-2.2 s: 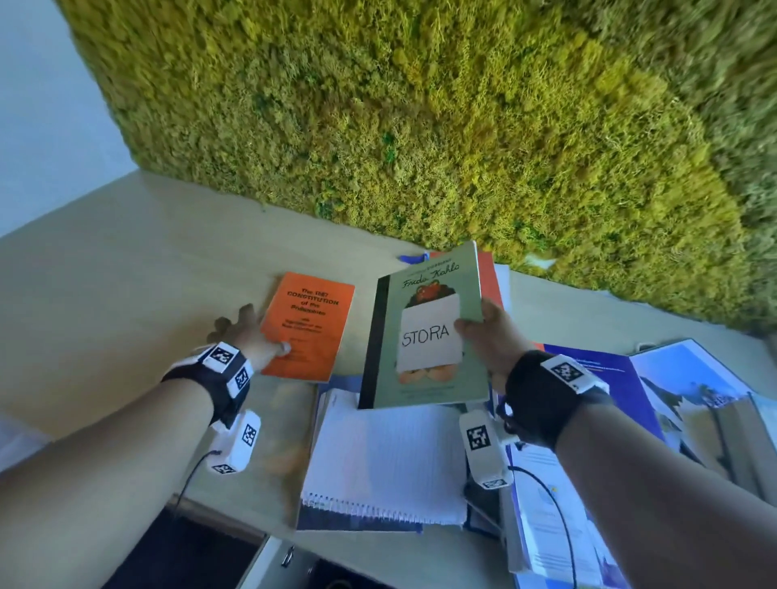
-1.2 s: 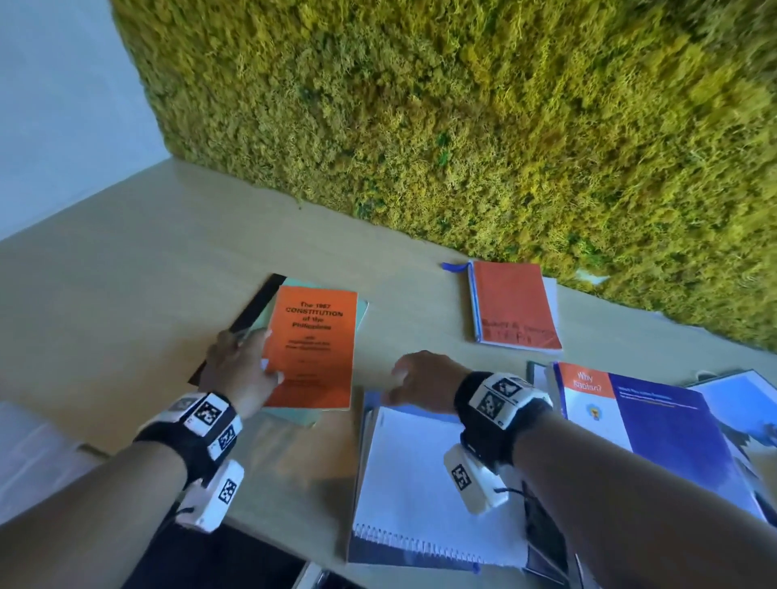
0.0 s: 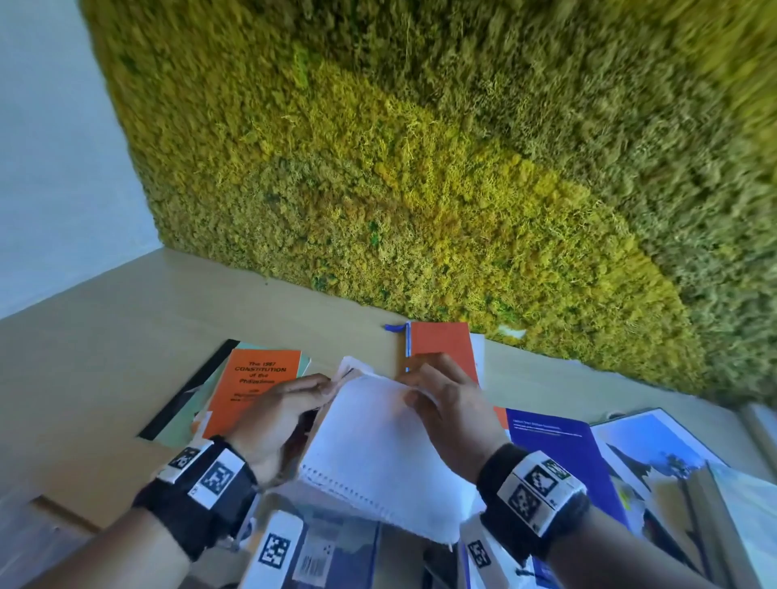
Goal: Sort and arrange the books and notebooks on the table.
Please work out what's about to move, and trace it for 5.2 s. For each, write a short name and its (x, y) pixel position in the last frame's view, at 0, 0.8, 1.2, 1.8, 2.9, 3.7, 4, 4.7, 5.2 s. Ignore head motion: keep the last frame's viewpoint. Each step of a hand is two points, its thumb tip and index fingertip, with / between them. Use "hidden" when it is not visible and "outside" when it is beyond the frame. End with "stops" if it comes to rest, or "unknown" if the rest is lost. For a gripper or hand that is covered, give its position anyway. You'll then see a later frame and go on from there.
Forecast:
light blue spiral notebook: (382, 452) (390, 402) (416, 332) (426, 352) (445, 350) (433, 353) (433, 353) (433, 353) hidden
notebook with mountain cover: (328, 546) (328, 546) (328, 546) (328, 546) (328, 546) (328, 546) (322, 517) (348, 428) (422, 337)
left hand: (336, 390)/(339, 408) (357, 355)/(371, 333) (304, 282)/(362, 311) (398, 333)/(390, 350) (421, 375)/(415, 351) (387, 407)/(385, 379) (299, 486)/(300, 464) (340, 447)/(348, 420) (409, 338)/(401, 327)
right hand: (414, 394)/(399, 384) (464, 341)/(464, 338) (529, 290)/(524, 276) (484, 342)/(466, 346) (469, 361)/(479, 368) (423, 365)/(421, 359) (352, 485)/(370, 462) (359, 392)/(365, 375) (445, 363)/(451, 347)

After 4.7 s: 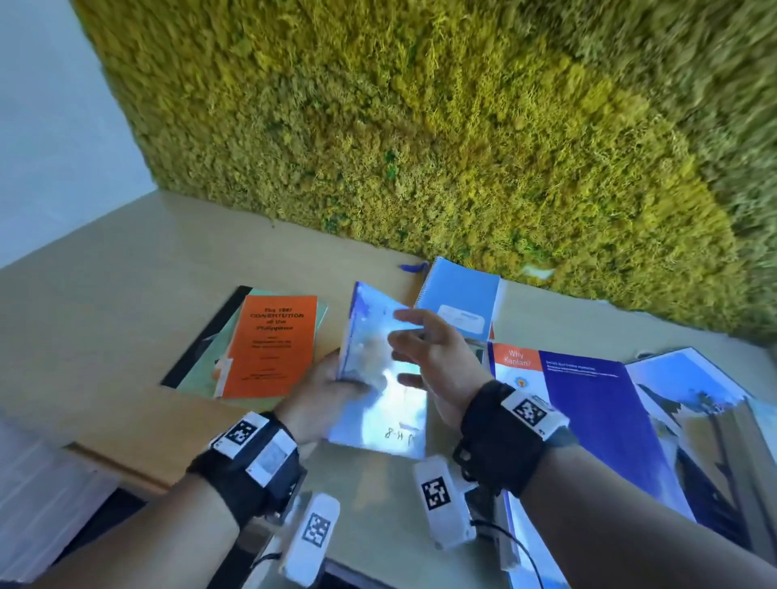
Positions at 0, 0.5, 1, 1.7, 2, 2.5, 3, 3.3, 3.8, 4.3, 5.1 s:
notebook with mountain cover: (382, 374) (451, 289) (464, 299) stops
IELTS Prep Plus book: (589, 431) (589, 431) (589, 431) (567, 472) (564, 466) (398, 414) (346, 403) (337, 400) stops
Sun & Moon Signs book: hidden hidden hidden hidden (574, 458) (574, 458) (574, 458) (574, 458) (561, 471) (564, 467) (392, 315)
left hand: (372, 392)/(377, 365) (433, 280)/(422, 269) (442, 333)/(440, 294) (512, 464)/(488, 438) (545, 427)/(541, 397) (453, 504)/(428, 400) (334, 496)/(344, 402) (330, 489)/(339, 401) (533, 482)/(517, 474) (532, 472)/(528, 459) (356, 321)/(358, 312)
right hand: (390, 337)/(394, 319) (473, 305)/(479, 288) (511, 319)/(510, 319) (601, 476)/(615, 451) (535, 431)/(535, 451) (429, 396)/(390, 395) (380, 414)/(385, 413) (429, 431)/(428, 423) (602, 499)/(616, 491) (606, 490)/(625, 480) (433, 348)/(421, 336)

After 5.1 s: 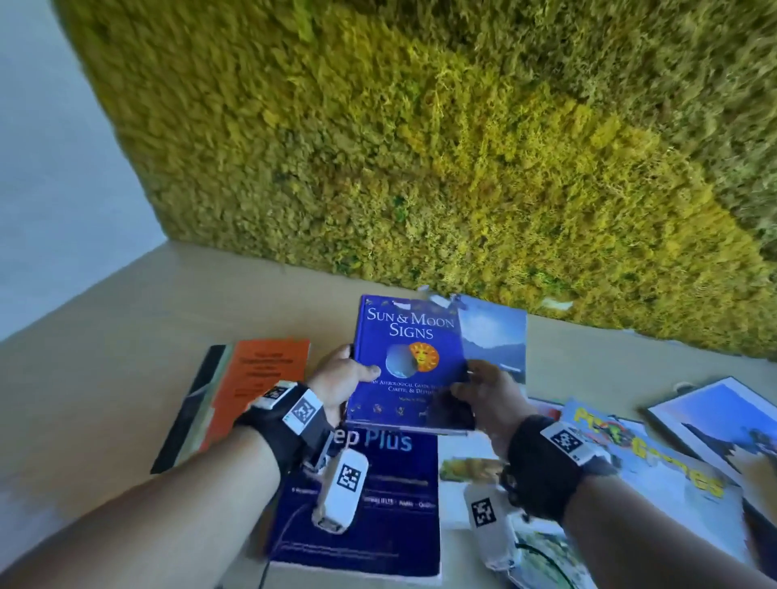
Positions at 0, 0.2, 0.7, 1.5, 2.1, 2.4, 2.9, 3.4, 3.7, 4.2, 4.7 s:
Sun & Moon Signs book: (410, 362) (373, 327) (367, 323) stops
Meat Dishes cookbook: (467, 474) (467, 474) (467, 474) (496, 438) (269, 383) (235, 376) (220, 376) (291, 424) (291, 424) (291, 424) (197, 397)
Bernos magazine with yellow title: (643, 480) (643, 480) (643, 480) (643, 480) (643, 480) (643, 480) (643, 480) (595, 523) (593, 529) (592, 485) (389, 398)
left hand: (374, 372)/(376, 361) (347, 329)/(343, 327) (367, 363)/(363, 324) (511, 453)/(502, 419) (247, 398)/(254, 379) (236, 394)/(216, 376) (262, 401)/(246, 373) (555, 510)/(526, 457) (554, 544)/(514, 486) (548, 511)/(547, 490) (247, 405)/(239, 400)
right hand: (457, 396)/(443, 385) (398, 347)/(396, 336) (434, 351)/(435, 342) (489, 388)/(486, 367) (310, 401)/(306, 390) (250, 389)/(271, 401) (293, 411)/(304, 388) (615, 507)/(614, 500) (675, 563)/(696, 549) (667, 527)/(696, 475) (427, 408)/(417, 397)

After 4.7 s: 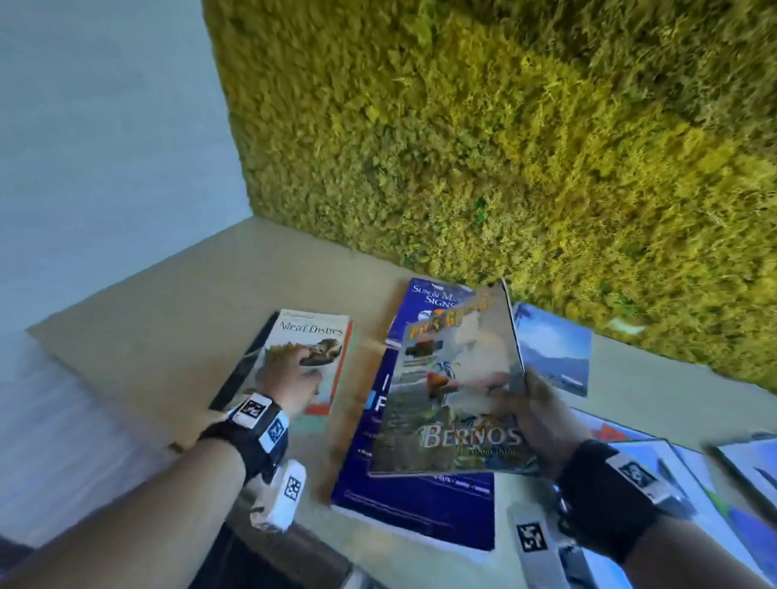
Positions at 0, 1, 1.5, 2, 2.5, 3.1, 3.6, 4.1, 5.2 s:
orange Constitution booklet: (330, 391) (331, 320) (319, 404) (394, 355) stops
green Frida Kahlo book with black spine: (243, 370) (292, 360) (283, 437) (378, 366) stops
Meat Dishes cookbook: (301, 352) (271, 278) (285, 358) (353, 367) stops
Bernos magazine with yellow title: (455, 389) (296, 390) (384, 364) stops
thin blue picture book with white border: (668, 498) (668, 498) (668, 498) (639, 575) (654, 572) (763, 495) (740, 424) outside outside
thin blue picture book with white border: (753, 468) (753, 468) (753, 468) (753, 468) (753, 468) (753, 468) (753, 468) outside (685, 404)
left hand: (329, 370)/(319, 366) (256, 310)/(262, 303) (258, 386)/(255, 367) (472, 436)/(484, 419) (587, 540)/(554, 474) (708, 451)/(624, 391) (667, 448)/(662, 401) outside (681, 345)/(676, 336)
right hand: (500, 403)/(491, 390) (352, 374)/(344, 373) (371, 399)/(363, 401) (669, 501)/(656, 507) outside/(754, 585) outside outside outside outside

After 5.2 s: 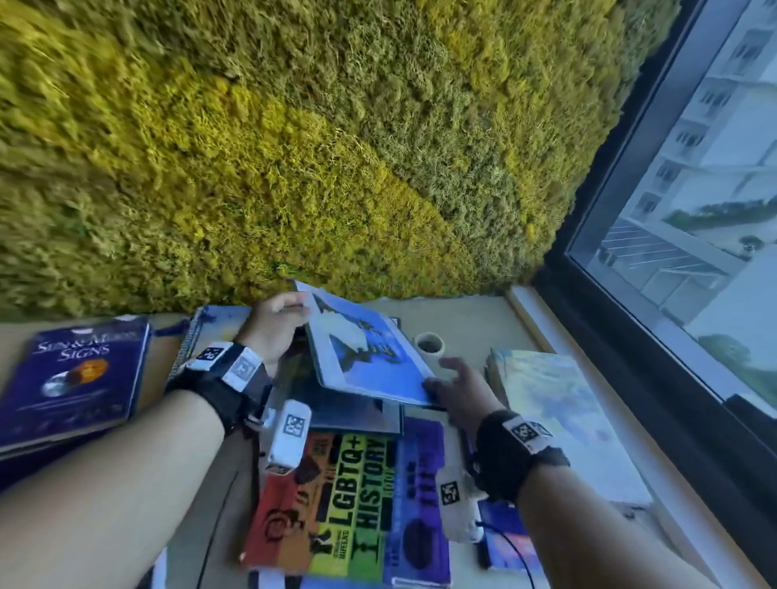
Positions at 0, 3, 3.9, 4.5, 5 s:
thin blue picture book with white border: (362, 346) (343, 321) stops
thin blue picture book with white border: (277, 578) (307, 349) (352, 401) stops
rainbow LGBTQ+ History book: (350, 504) outside outside outside outside
left hand: (311, 307)/(313, 297) (170, 440)/(249, 378) (375, 563)/(367, 483) (539, 433)/(504, 464) (553, 484)/(520, 458)
right hand: (423, 383)/(437, 369) (478, 534)/(457, 559) outside/(444, 584) (601, 449)/(607, 473) (611, 462)/(603, 458)

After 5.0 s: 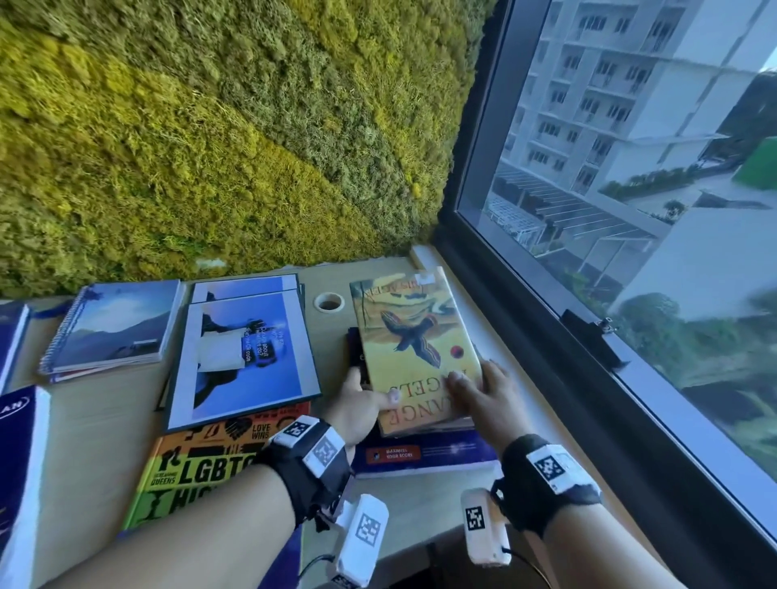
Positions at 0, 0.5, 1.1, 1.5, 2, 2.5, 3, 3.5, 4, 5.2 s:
thin blue picture book with white border: (243, 356) (243, 356) (243, 356) (243, 356) (235, 371) (246, 341) (237, 342) stops
yellow Strange Angels book: (415, 350) (218, 518) (183, 542) (193, 570) (199, 577) (204, 562) (203, 531) (205, 458) (205, 458) hidden
Rules of Vengeance book: hidden (384, 387) (384, 387) (384, 387) (384, 387) (384, 387) (384, 387) (419, 369) (412, 363) (174, 519)
left hand: (402, 394)/(384, 381) (134, 513)/(169, 482) outside/(89, 581) outside (171, 438)/(177, 428) (172, 389)/(181, 373) (187, 486)/(181, 431) (403, 404)/(391, 388) (391, 393)/(375, 351) (157, 516)/(183, 502)
right hand: (449, 369)/(455, 372) (343, 383)/(361, 354) (247, 546)/(307, 480) (265, 569)/(292, 513) (223, 586)/(279, 565) (241, 573)/(287, 547) (240, 538)/(283, 518) (449, 387)/(477, 402) (453, 349)/(471, 330) (220, 502)/(250, 473)

